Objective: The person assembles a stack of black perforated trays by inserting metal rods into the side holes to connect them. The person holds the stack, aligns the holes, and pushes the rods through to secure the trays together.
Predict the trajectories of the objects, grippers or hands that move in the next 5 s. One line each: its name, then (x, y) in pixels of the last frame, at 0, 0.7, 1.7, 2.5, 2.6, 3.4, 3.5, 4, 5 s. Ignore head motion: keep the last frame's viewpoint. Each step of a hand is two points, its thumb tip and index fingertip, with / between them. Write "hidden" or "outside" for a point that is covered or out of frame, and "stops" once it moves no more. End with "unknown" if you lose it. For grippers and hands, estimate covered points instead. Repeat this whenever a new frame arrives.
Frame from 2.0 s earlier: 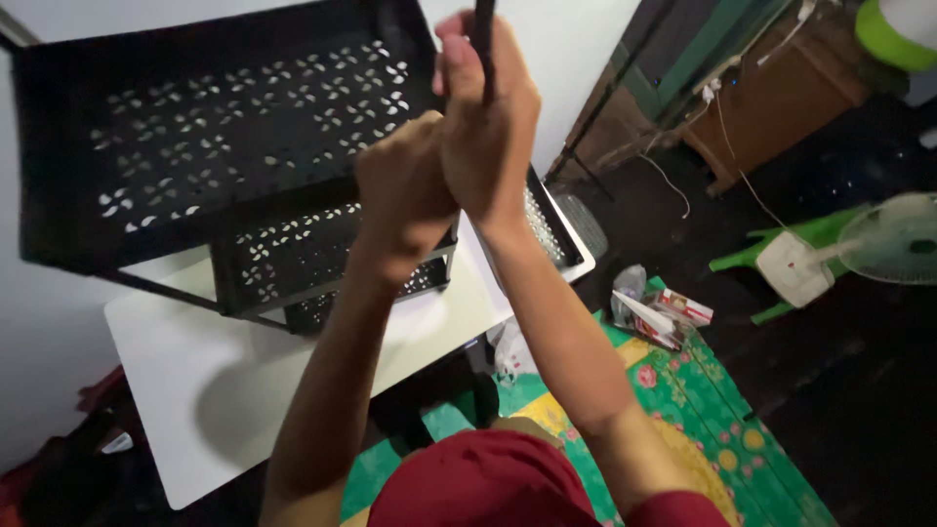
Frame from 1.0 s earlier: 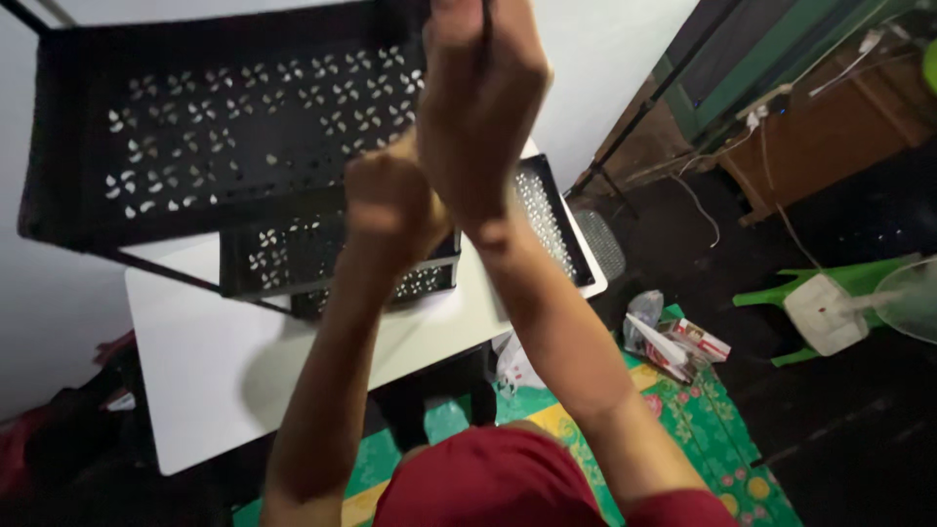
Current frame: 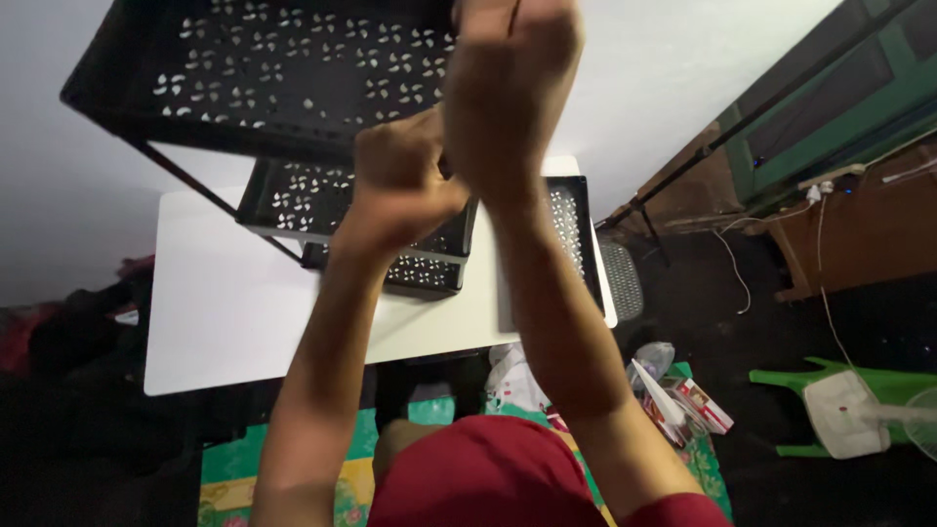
black metal rod: (509, 26) (511, 36) (510, 32) (529, 58) (531, 64) (515, 95) (513, 99) (493, 124) (490, 79)
stack of black perforated trays joined by rods: (322, 129) (338, 137) (322, 121) (319, 139) (313, 141) (317, 131) (321, 133) (293, 138) (260, 137)
left hand: (484, 159)/(471, 142) (496, 142)/(479, 153) (494, 135)/(486, 144) (465, 161)/(449, 69) (538, 112)/(479, 4) unknown
right hand: outside/(481, 47) outside/(521, 37) (553, 16)/(515, 93) (488, 139)/(481, 119) (452, 191)/(479, 123) (498, 127)/(485, 129) (497, 127)/(487, 130) (449, 168)/(481, 139) (581, 125)/(560, 91)

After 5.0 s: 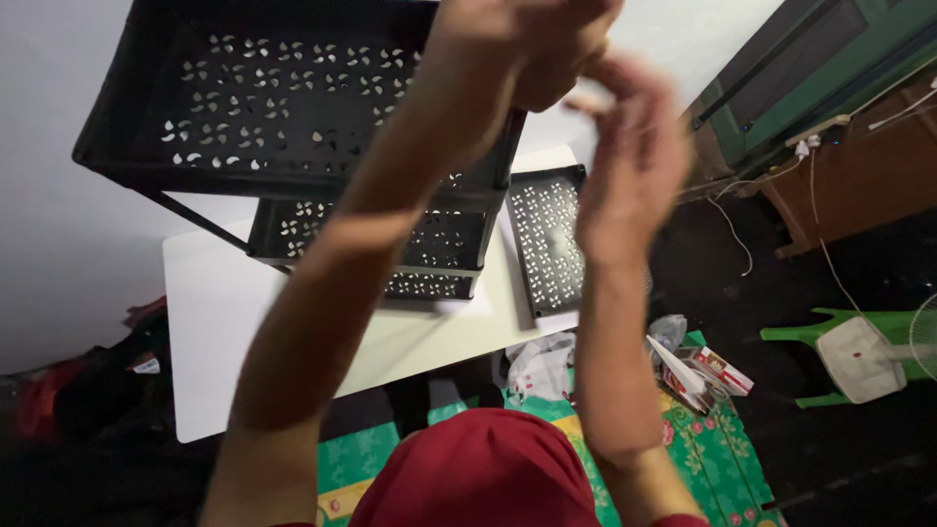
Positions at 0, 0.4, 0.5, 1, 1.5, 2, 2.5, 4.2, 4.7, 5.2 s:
black metal rod: (549, 66) (556, 28) (571, 27) (555, 78) (554, 111) (634, 7) hidden (525, 114) (528, 114) (488, 50)
stack of black perforated trays joined by rods: (315, 164) (314, 151) (317, 158) (314, 151) (329, 164) (333, 144) (323, 150) (359, 155) (359, 137) (328, 145)
left hand: outside/(540, 62) (582, 63)/(552, 70) (583, 76)/(557, 90) (602, 108)/(600, 76) (615, 143)/(590, 72) (569, 67)/outside outside (543, 39)/(513, 99) (581, 44)/(537, 106) (600, 52)/(531, 105)

